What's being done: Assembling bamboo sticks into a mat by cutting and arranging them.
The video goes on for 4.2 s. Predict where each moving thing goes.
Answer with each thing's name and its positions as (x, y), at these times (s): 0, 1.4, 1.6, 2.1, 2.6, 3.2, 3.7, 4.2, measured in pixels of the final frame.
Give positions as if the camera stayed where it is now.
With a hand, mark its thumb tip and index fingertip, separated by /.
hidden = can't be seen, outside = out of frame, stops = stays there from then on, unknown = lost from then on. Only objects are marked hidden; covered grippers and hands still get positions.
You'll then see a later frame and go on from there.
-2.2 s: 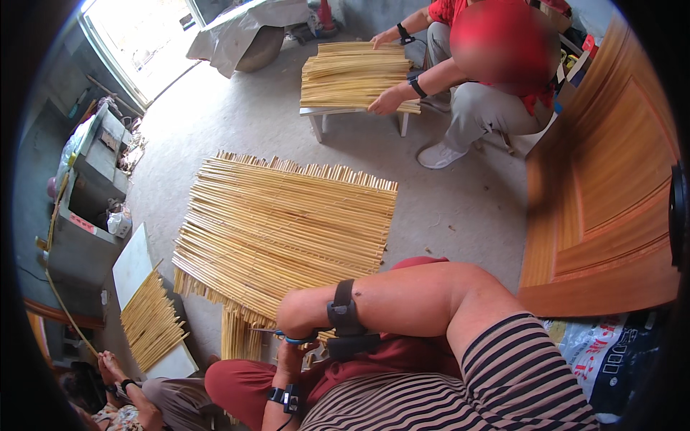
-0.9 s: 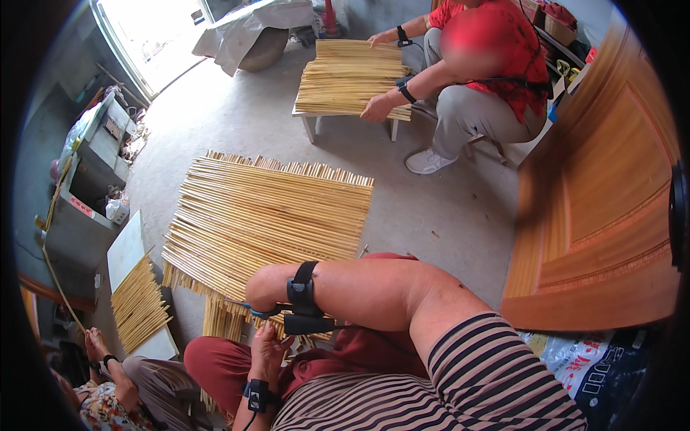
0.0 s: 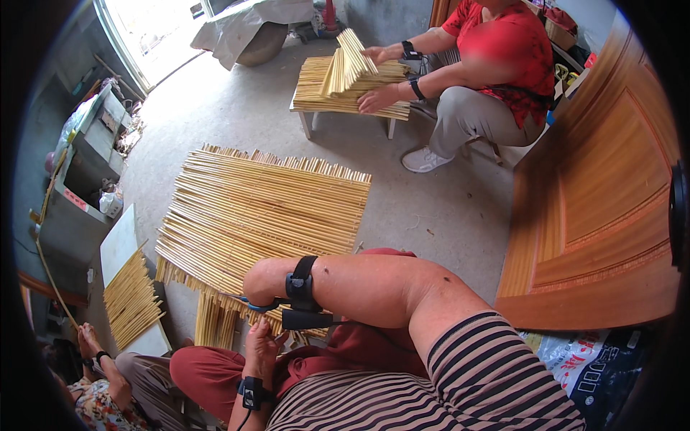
blue-handled scissors: (248, 303) hidden (255, 297) (255, 296) (255, 295) (262, 285) (266, 268) (287, 259)
left hand: (266, 317)/(266, 316) (266, 314)/(265, 317) (265, 315)/(265, 317) (265, 315)/(266, 314) (266, 317)/(267, 310) (265, 316)/(268, 310) (258, 343)/(271, 346) unknown

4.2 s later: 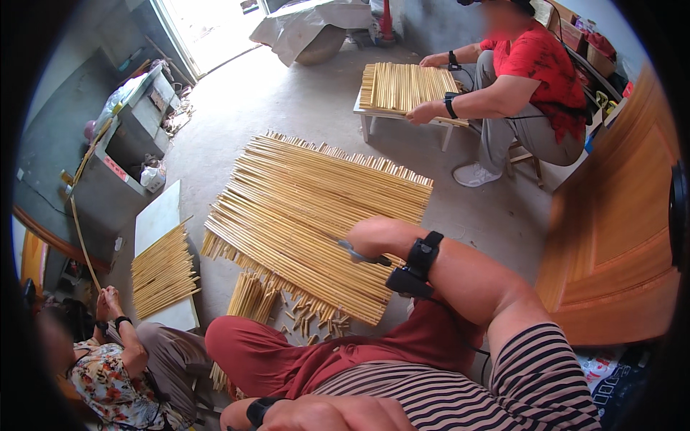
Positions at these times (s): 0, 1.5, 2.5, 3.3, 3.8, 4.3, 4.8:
blue-handled scissors: (350, 249) (330, 251) (346, 323) (365, 336) (357, 334) stops
left hand: outside (277, 315)/(282, 311) (304, 303)/(322, 303) (312, 309)/(317, 312) (315, 310)/(321, 312) stops
right hand: (357, 253)/(362, 250) (343, 254)/(349, 253) (340, 344)/(345, 326) (364, 350)/(368, 345) (356, 349)/(361, 345) stops

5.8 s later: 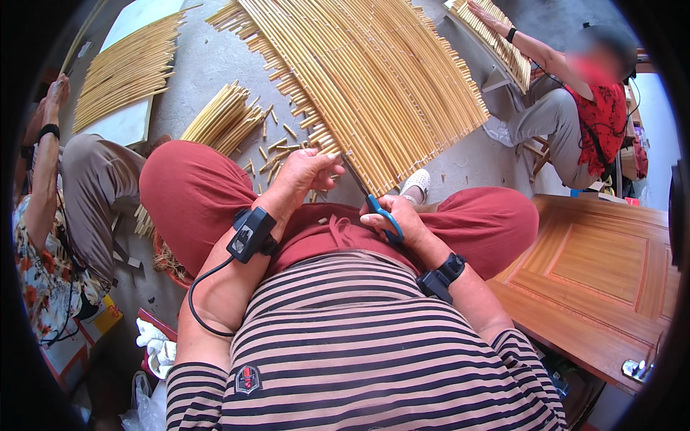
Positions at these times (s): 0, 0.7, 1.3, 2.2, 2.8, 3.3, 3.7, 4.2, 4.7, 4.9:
right hand: (363, 216)/(364, 213) (375, 218)/(375, 214) (372, 212)/(369, 210) (373, 212)/(367, 209) (367, 210)/(372, 215) (367, 215)/(373, 224) (367, 219)/(376, 228) stops

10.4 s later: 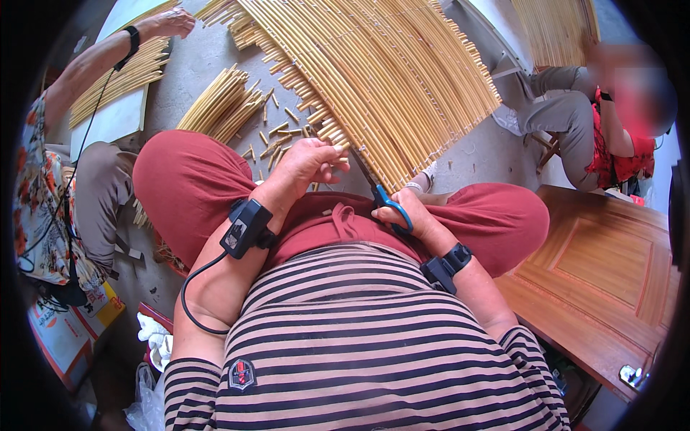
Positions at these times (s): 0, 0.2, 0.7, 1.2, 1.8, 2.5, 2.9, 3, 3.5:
blue-handled scissors: (379, 190) (377, 196) (473, 167) (465, 99) (386, 105) (381, 103) (392, 129) (377, 135) (391, 145)
large bamboo stick mat: (363, 57) (363, 57) (369, 54) (356, 39) (385, 38) (383, 39) (398, 43) (390, 41) (390, 52)
left hand: (341, 146)/(344, 154) (337, 159)/(337, 160) (391, 173)/(391, 164) (324, 152)/(333, 114) (319, 147)/(315, 124) (324, 149)/(299, 118) (305, 134)/(293, 115) (285, 117)/(286, 117) (301, 98)/(308, 109)
right hand: (376, 212)/(384, 218) (380, 218)/(388, 220) (448, 188)/(444, 190) (461, 117)/(471, 117) (407, 119)/(411, 119) (403, 115)/(405, 116) (413, 145)/(415, 144) (407, 154)/(407, 150) (415, 169)/(412, 159)

